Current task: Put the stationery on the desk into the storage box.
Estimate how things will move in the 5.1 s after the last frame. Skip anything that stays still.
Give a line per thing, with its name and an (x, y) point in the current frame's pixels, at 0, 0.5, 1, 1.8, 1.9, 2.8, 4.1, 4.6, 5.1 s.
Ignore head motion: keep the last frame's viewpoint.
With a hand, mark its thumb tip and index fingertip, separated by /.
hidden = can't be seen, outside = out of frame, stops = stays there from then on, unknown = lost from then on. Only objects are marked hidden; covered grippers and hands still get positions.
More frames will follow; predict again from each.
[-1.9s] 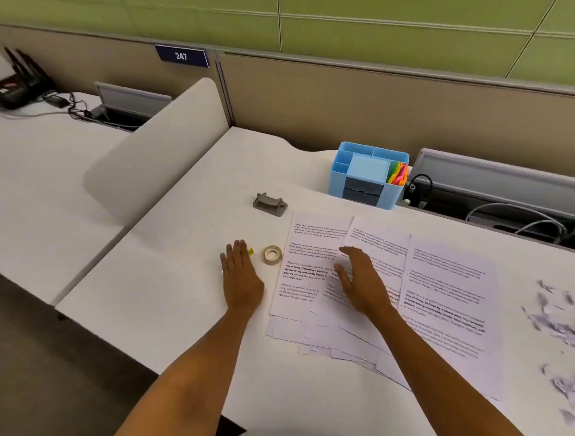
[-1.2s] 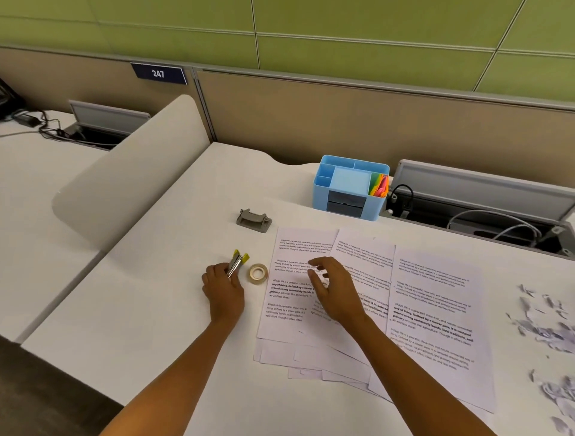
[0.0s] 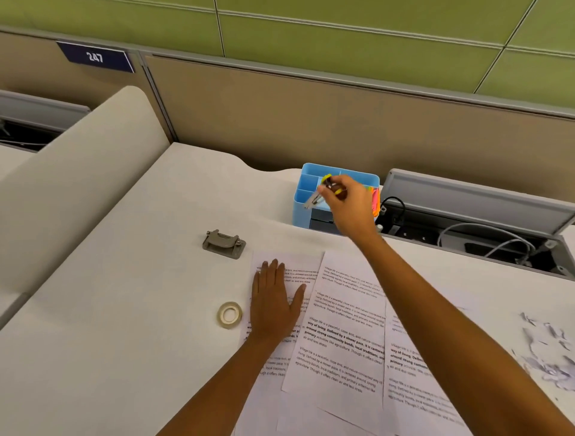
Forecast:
yellow and silver cutters: (323, 191) (310, 187) (302, 197) stops
grey hole punch: (224, 244) (224, 244) (224, 244) (227, 236) (244, 236) (326, 186) (319, 173) stops
roll of tape: (230, 315) (230, 315) (230, 315) (230, 315) (230, 315) (230, 315) (230, 315) (229, 314) (266, 261)
left hand: (302, 284)/(279, 259) (302, 289)/(278, 261) (298, 282)/(274, 255) (250, 240)/(222, 225) (262, 240)/(233, 224) (265, 244)/(255, 228) (256, 245)/(254, 228) (226, 258)/(229, 238) (226, 258)/(229, 239)
right hand: (321, 184)/(327, 180) (305, 187)/(310, 182) (315, 199)/(319, 189) (274, 249)/(275, 241) (267, 242)/(273, 235) (327, 182)/(334, 177) (308, 179)/(311, 167) (226, 324)/(232, 291) (257, 274)/(269, 251)

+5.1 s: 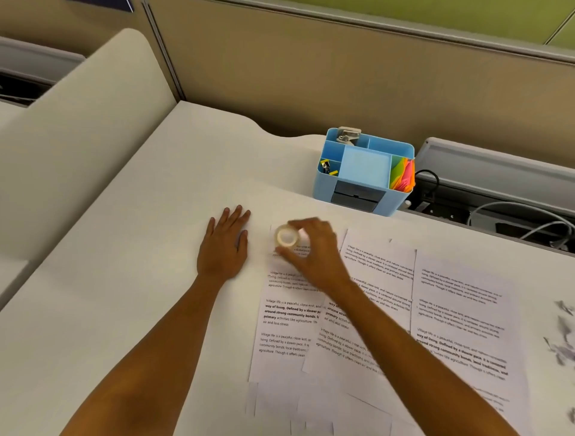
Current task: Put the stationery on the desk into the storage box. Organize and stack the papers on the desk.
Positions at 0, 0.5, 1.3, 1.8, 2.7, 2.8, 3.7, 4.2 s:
roll of tape: (287, 236) (365, 159) (366, 165) stops
stack of printed papers: (368, 304) (368, 304) (368, 304) (368, 304) (365, 313) (366, 315) (376, 335) (335, 306)
printed paper sheet: (463, 333) (463, 333) (463, 333) (463, 333) (458, 347) (456, 346) hidden hidden
printed paper sheet: hidden hidden hidden hidden hidden hidden (495, 377) (459, 382)
left hand: (241, 231)/(245, 211) (241, 231)/(245, 211) (254, 258)/(250, 235) (346, 303)/(316, 282) (358, 318)/(347, 300) (358, 320)/(348, 302) (366, 338)/(359, 319) (316, 324)/(310, 303)
right hand: (277, 251)/(290, 226) (355, 164)/(373, 150) (387, 267)/(393, 253) (420, 341)/(437, 325) (465, 363)/(510, 350) (478, 371)/(538, 366) (430, 373)/(440, 350) (459, 377)/(505, 366)

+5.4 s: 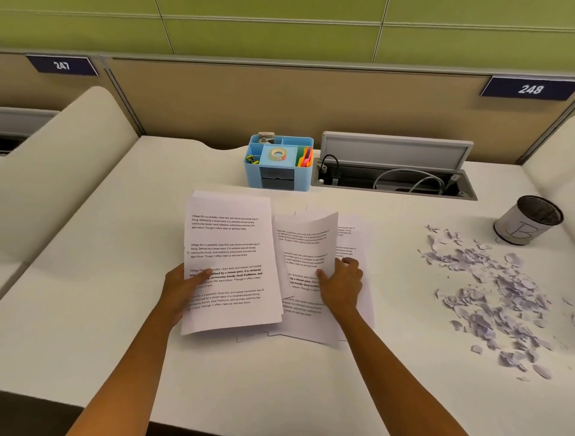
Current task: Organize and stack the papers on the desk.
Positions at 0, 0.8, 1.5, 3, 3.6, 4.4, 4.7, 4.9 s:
stack of printed papers: (231, 263) (238, 275) (217, 260) (313, 242) (324, 196) (325, 229) (324, 238) (323, 243)
printed paper sheet: (307, 274) (293, 267) (297, 251) hidden hidden hidden hidden hidden
left hand: (212, 272)/(208, 263) (219, 276)/(216, 263) (201, 267)/(195, 256) (282, 241)/(294, 243) (308, 227)/(295, 219) (303, 214)/(298, 201) (307, 227)/(298, 211) (310, 233)/(299, 215)
right hand: (319, 269)/(333, 262) (292, 254)/(301, 247) (336, 250)/(341, 241) (355, 251)/(354, 242) (344, 229)/(352, 214) (345, 219)/(353, 203) (338, 238)/(344, 221) (337, 244)/(342, 227)

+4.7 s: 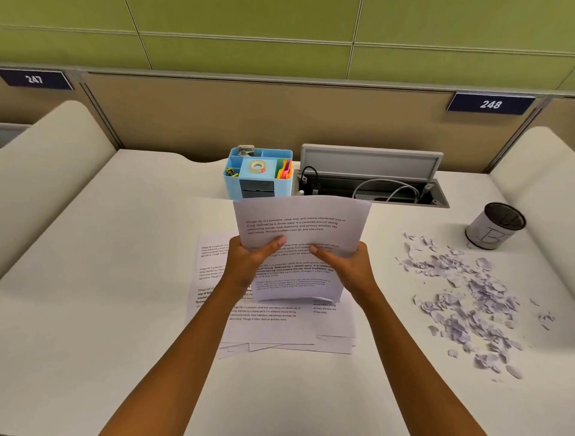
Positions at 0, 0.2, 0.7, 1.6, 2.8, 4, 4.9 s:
stack of printed papers: (300, 249) (300, 254) (307, 247) (355, 257) (342, 260) (329, 272) (338, 269)
printed paper sheet: (271, 321) (271, 321) (271, 321) (268, 280) (235, 290) (216, 281) (214, 283)
left hand: (283, 239)/(274, 223) (286, 245)/(276, 227) (291, 261)/(282, 251) (259, 281)/(239, 276) (223, 289)/(192, 293) (180, 269)/(175, 266) (210, 286)/(172, 287)
right hand: (314, 249)/(320, 232) (314, 254)/(319, 237) (332, 256)/(330, 248) (375, 266)/(375, 259) (361, 267)/(361, 262) (351, 274)/(352, 271) (358, 271)/(360, 267)

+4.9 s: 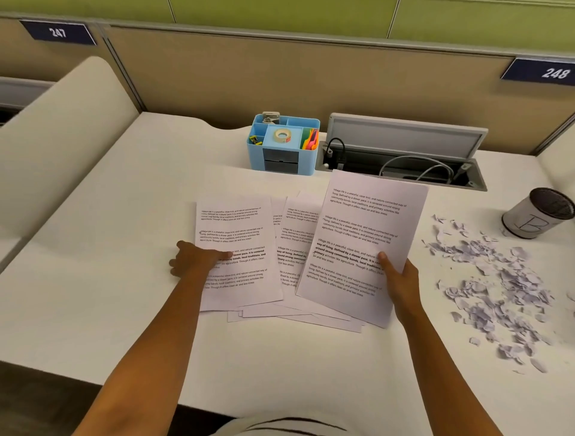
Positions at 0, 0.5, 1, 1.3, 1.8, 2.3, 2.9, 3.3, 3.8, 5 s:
stack of printed papers: (361, 247) (372, 249) (378, 248) (385, 245) (422, 233) (426, 238) (414, 239) (399, 240) (399, 245) (324, 209)
printed paper sheet: (236, 252) (237, 240) (234, 221) (221, 197) (286, 235) (322, 257) (307, 250) (294, 255) (295, 256) hidden
left hand: (230, 254)/(193, 252) (205, 227)/(202, 224) (200, 209)/(203, 210) (180, 200)/(191, 212) (248, 225)/(253, 229) (308, 252)/(276, 240) (284, 247)/(270, 244) (276, 255)/(259, 250) (276, 255)/(262, 242) (304, 227)/(300, 211)
right hand: (382, 251)/(384, 247) (394, 254)/(397, 249) (399, 254)/(401, 250) (405, 254)/(407, 249) (431, 255)/(435, 252) (435, 261)/(440, 256) (426, 258)/(430, 254) (412, 259)/(414, 252) (414, 263)/(418, 256) (354, 219)/(365, 201)

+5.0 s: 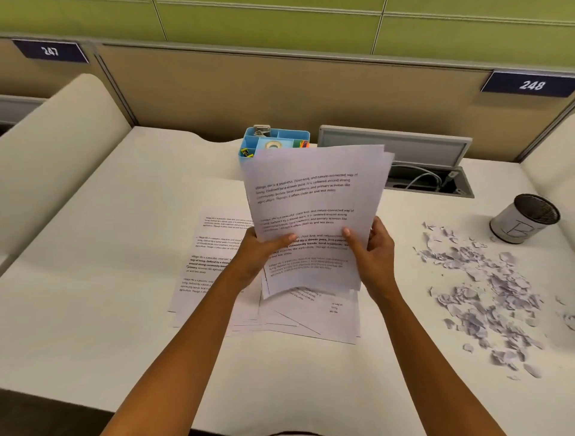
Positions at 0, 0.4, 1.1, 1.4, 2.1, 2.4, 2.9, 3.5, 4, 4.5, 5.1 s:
stack of printed papers: (314, 220) (307, 238) (309, 240) (309, 240) (166, 191) (146, 190) (149, 193) (151, 197) (146, 200) (139, 200) (125, 212)
printed paper sheet: (211, 261) (211, 261) (211, 261) (211, 261) (223, 270) (216, 267) (220, 265) (275, 256) (291, 265) (294, 258) (247, 287)
left hand: (295, 238)/(291, 222) (285, 237)/(279, 220) (297, 255)/(283, 229) (296, 260)/(280, 239) (171, 217)/(155, 217) (159, 218)/(140, 217) (164, 219)/(145, 219) (169, 224)/(152, 223) (164, 228)/(145, 227) (158, 228)/(138, 228) (146, 237)/(130, 241)
right hand: (344, 229)/(354, 212) (326, 240)/(332, 220) (318, 260)/(329, 235) (315, 264)/(325, 240) (244, 275)/(271, 249) (234, 275)/(270, 242) (239, 278)/(273, 246) (308, 261)/(322, 261) (321, 273)/(338, 268) (328, 257)/(342, 244) (284, 277)/(296, 269)

